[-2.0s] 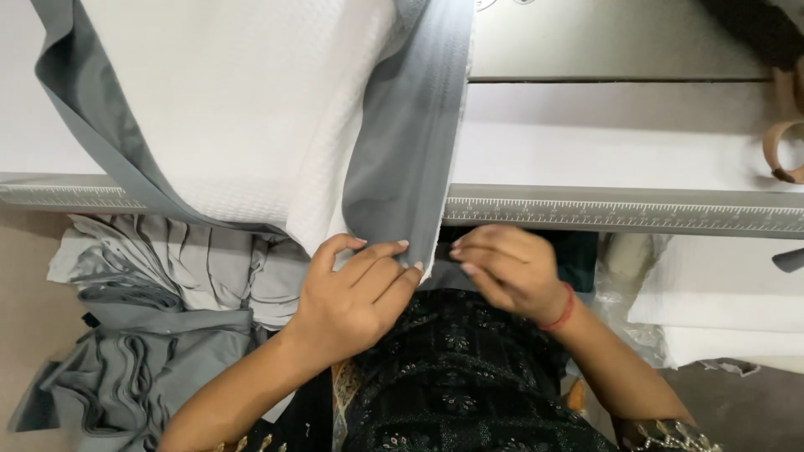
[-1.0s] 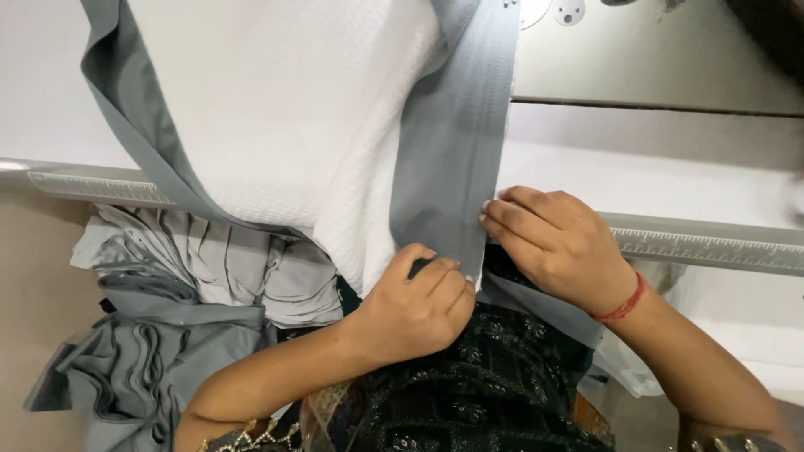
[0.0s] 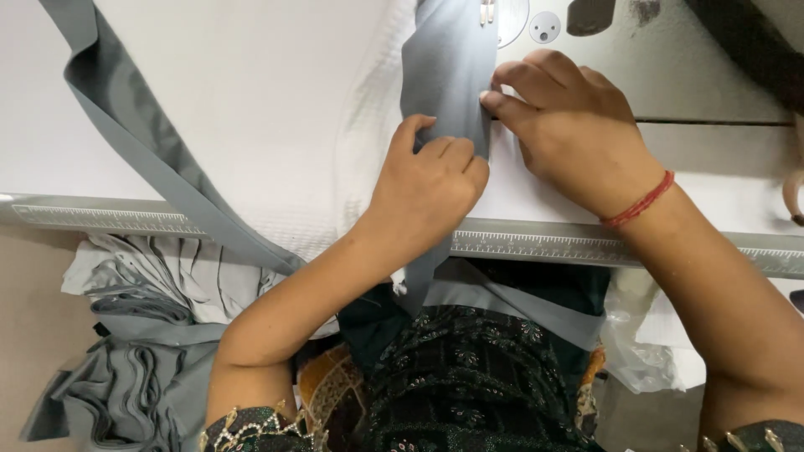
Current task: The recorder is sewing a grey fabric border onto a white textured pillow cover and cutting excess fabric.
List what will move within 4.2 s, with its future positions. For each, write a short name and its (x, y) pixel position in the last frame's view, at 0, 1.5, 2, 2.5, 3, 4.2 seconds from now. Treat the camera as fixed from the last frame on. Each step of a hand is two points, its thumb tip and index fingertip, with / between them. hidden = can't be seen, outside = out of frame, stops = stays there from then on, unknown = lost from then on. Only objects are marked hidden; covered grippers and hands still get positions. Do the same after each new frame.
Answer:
white textured pillow cover: (245, 119) (239, 104) (244, 102) (245, 91) (242, 51) (240, 23)
grey fabric border strip: (446, 107) (422, 90) (437, 103) (439, 94) (386, 217) (393, 198)
left hand: (462, 172)/(458, 183) (438, 174)/(438, 164) (436, 183)/(443, 160) (436, 165)/(442, 142) (441, 90)/(455, 61) (455, 57)/(462, 18)
right hand: (525, 125)/(493, 104) (479, 209)/(476, 188) (541, 187)/(546, 163) (578, 166)/(592, 148) (573, 158)/(591, 144) (571, 155)/(590, 142)

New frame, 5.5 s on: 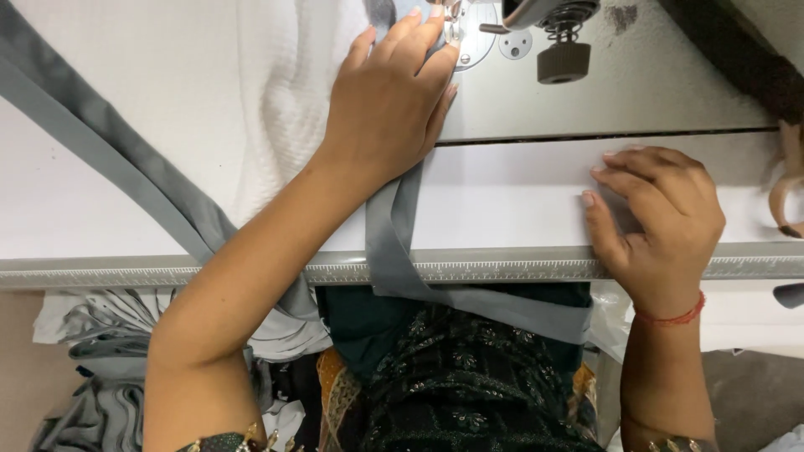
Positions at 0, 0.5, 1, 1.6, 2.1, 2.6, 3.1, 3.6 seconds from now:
white textured pillow cover: (201, 82) (171, 116) (235, 107) (165, 221) (145, 249) (121, 192) (144, 192) (144, 192)
grey fabric border strip: (394, 232) (398, 220) (398, 193) (459, 212) (495, 271) (371, 173) (364, 203) (383, 259)
left hand: (448, 88)/(450, 48) (395, 65)/(386, 35) (62, 73)/(3, 51) (142, 269)/(78, 255) (359, 58)/(362, 51) (301, 23)/(290, 45) (357, 165)/(333, 88) (425, 181)/(423, 112)
right hand: (587, 186)/(601, 180) (582, 210)/(590, 203) (576, 224)/(589, 212) (447, 315)/(469, 298) (526, 430)/(507, 407) (299, 395)/(316, 375) (363, 322)/(349, 307) (398, 359)/(383, 355)

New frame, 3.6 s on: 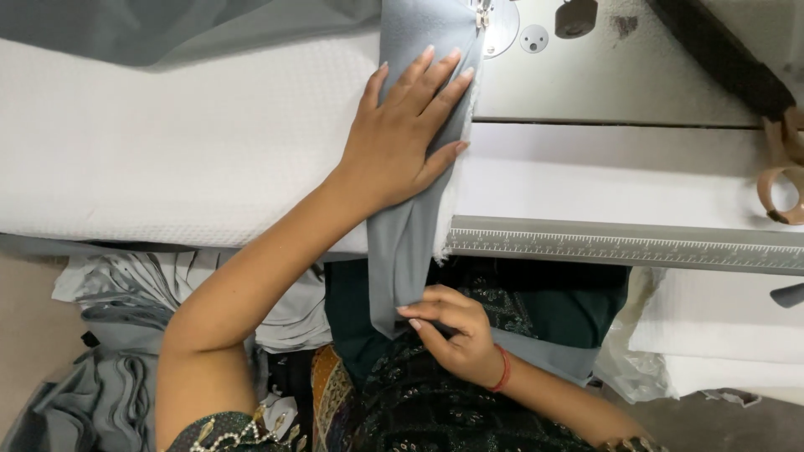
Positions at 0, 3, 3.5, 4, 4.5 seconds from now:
grey fabric border strip: (408, 226) hidden (423, 207) (427, 214) (426, 203)

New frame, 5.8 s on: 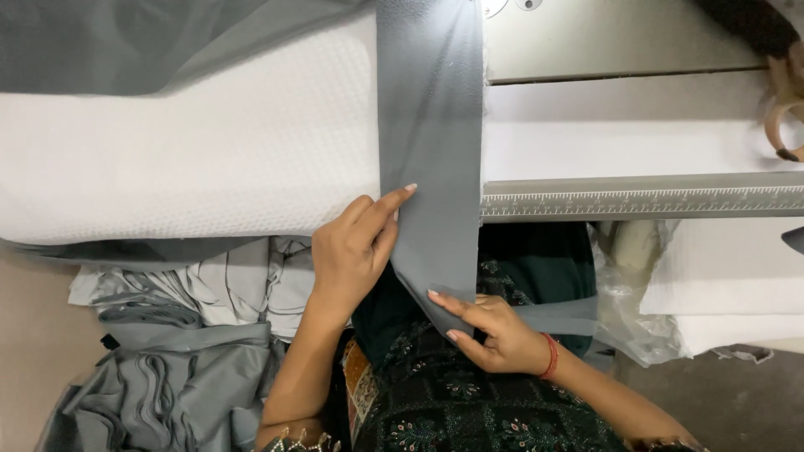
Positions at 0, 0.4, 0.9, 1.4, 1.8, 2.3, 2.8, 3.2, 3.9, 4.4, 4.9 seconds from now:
grey fabric border strip: (433, 188) (439, 191) (427, 174) (428, 200) (447, 229) (441, 256) (433, 269) (408, 281) (422, 282) (433, 287) (417, 275)
left hand: (394, 212)/(408, 184) (478, 207)/(461, 138) (490, 212)/(473, 138) (461, 278)/(455, 241) (446, 316)/(435, 298) (431, 327)/(428, 311) (408, 328)/(422, 322) (372, 332)/(380, 318) (400, 339)/(399, 316) (411, 353)/(423, 357) (383, 349)/(387, 351)
right hand: (450, 334)/(431, 291) (444, 321)/(424, 283) (475, 236)/(473, 218) (451, 299)/(445, 289) (454, 326)/(448, 308) (452, 341)/(440, 321) (459, 381)/(464, 366) (418, 386)/(399, 351) (448, 352)/(451, 347) (505, 322)/(506, 309) (445, 362)/(433, 341)

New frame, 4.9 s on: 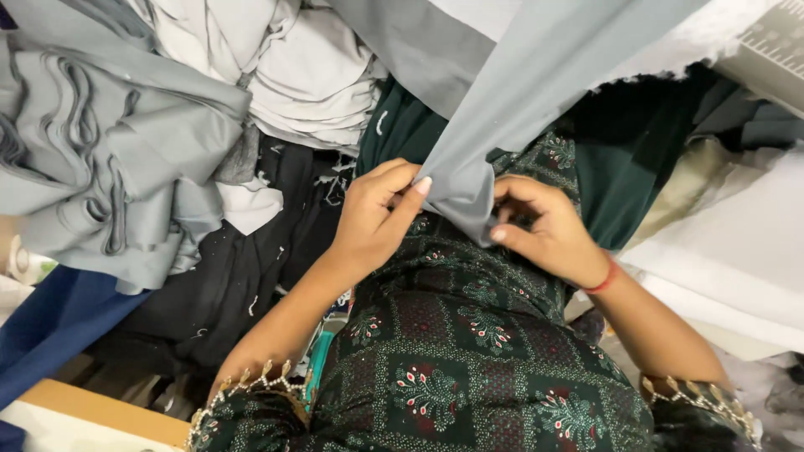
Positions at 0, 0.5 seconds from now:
grey fabric border strip: (515, 107) (503, 133)
left hand: (425, 181)/(422, 187) (402, 161)/(415, 178)
right hand: (491, 227)/(484, 199) (463, 252)/(458, 233)

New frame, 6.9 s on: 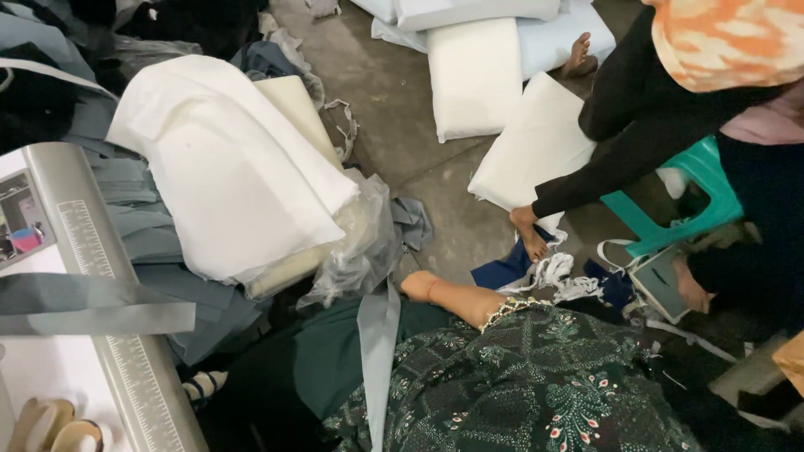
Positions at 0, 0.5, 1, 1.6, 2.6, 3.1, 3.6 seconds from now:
grey fabric border strip: (377, 352) (377, 354) outside outside outside outside outside
right hand: (410, 295)/(408, 292) (393, 291)/(396, 291) (291, 351)/(305, 338) outside outside unknown

